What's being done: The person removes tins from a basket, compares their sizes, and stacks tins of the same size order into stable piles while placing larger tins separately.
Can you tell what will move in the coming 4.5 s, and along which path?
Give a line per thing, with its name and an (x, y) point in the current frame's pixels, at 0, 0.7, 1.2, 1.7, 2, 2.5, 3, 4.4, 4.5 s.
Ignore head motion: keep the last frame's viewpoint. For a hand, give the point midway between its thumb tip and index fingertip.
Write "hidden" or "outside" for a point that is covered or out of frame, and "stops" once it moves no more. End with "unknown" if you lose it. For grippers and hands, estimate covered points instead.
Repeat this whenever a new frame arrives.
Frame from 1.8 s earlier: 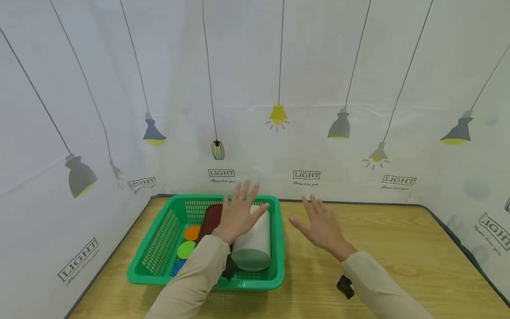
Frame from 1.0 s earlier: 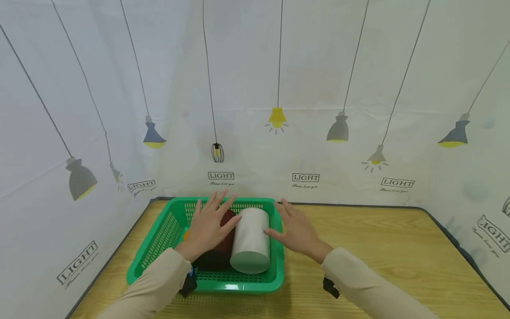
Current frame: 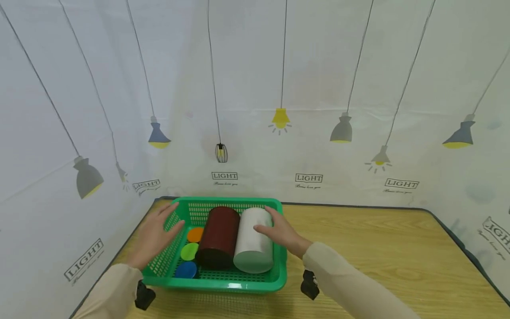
left hand: (186, 209) (168, 219) (164, 225) stops

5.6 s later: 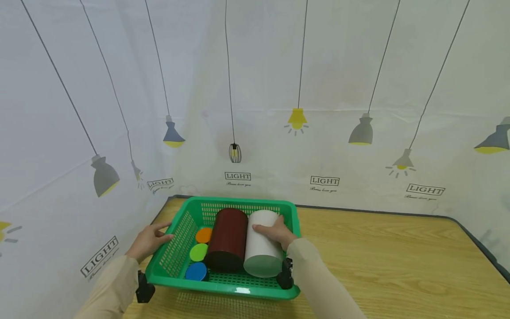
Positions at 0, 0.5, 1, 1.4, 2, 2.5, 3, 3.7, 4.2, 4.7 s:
large white tin: (264, 244) (263, 244) (264, 239) (265, 234) (265, 225) (267, 221) (283, 217) (327, 217) (361, 231) (394, 236)
right hand: (270, 217) (270, 218) (268, 214) (267, 209) (270, 201) (275, 196) (293, 192) (339, 192) (373, 209) (403, 217)

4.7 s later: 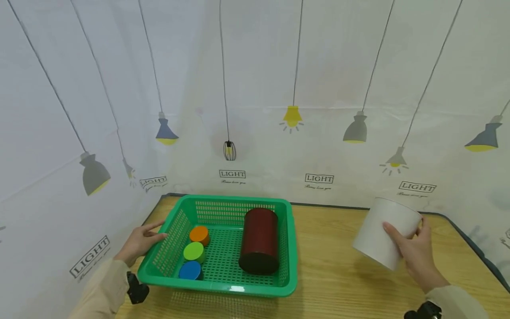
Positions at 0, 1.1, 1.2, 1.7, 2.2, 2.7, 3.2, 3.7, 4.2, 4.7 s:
large white tin: (386, 233) (401, 232) (401, 233) stops
right hand: (395, 214) (406, 212) (404, 212) (396, 219) (399, 221) (400, 227) (399, 227) (401, 223) (418, 211) (381, 204)

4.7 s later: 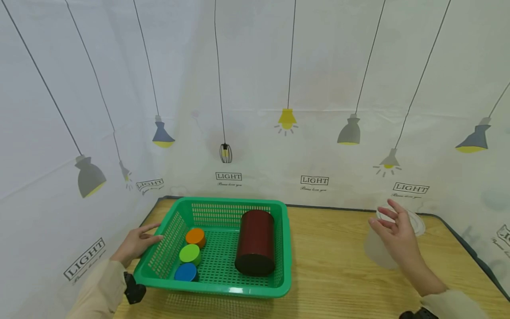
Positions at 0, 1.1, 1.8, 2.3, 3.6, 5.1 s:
large dark red tin: (256, 243) (256, 243) (256, 243) (256, 243) (256, 243) (242, 241)
right hand: (374, 205) (302, 205) (271, 197) (266, 197) (253, 209) (249, 215)

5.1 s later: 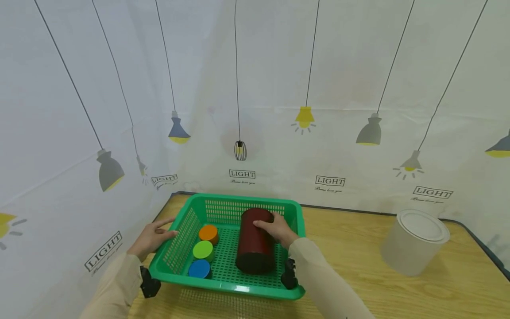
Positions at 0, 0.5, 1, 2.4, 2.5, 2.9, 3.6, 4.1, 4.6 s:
large dark red tin: (257, 240) (260, 241) (260, 241) (263, 224) (264, 222) (274, 217) (329, 230) (372, 256) (427, 285)
right hand: (262, 214) (259, 218) (262, 219) (269, 202) (270, 200) (281, 195) (340, 205) (387, 232) (428, 266)

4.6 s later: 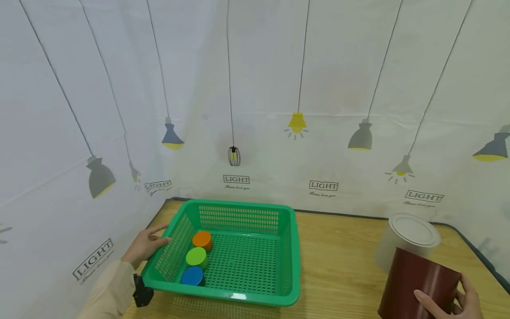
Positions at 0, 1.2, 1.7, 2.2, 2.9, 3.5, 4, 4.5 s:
large dark red tin: (419, 289) (439, 292) (439, 289) (439, 287) stops
right hand: (421, 269) (440, 276) unknown

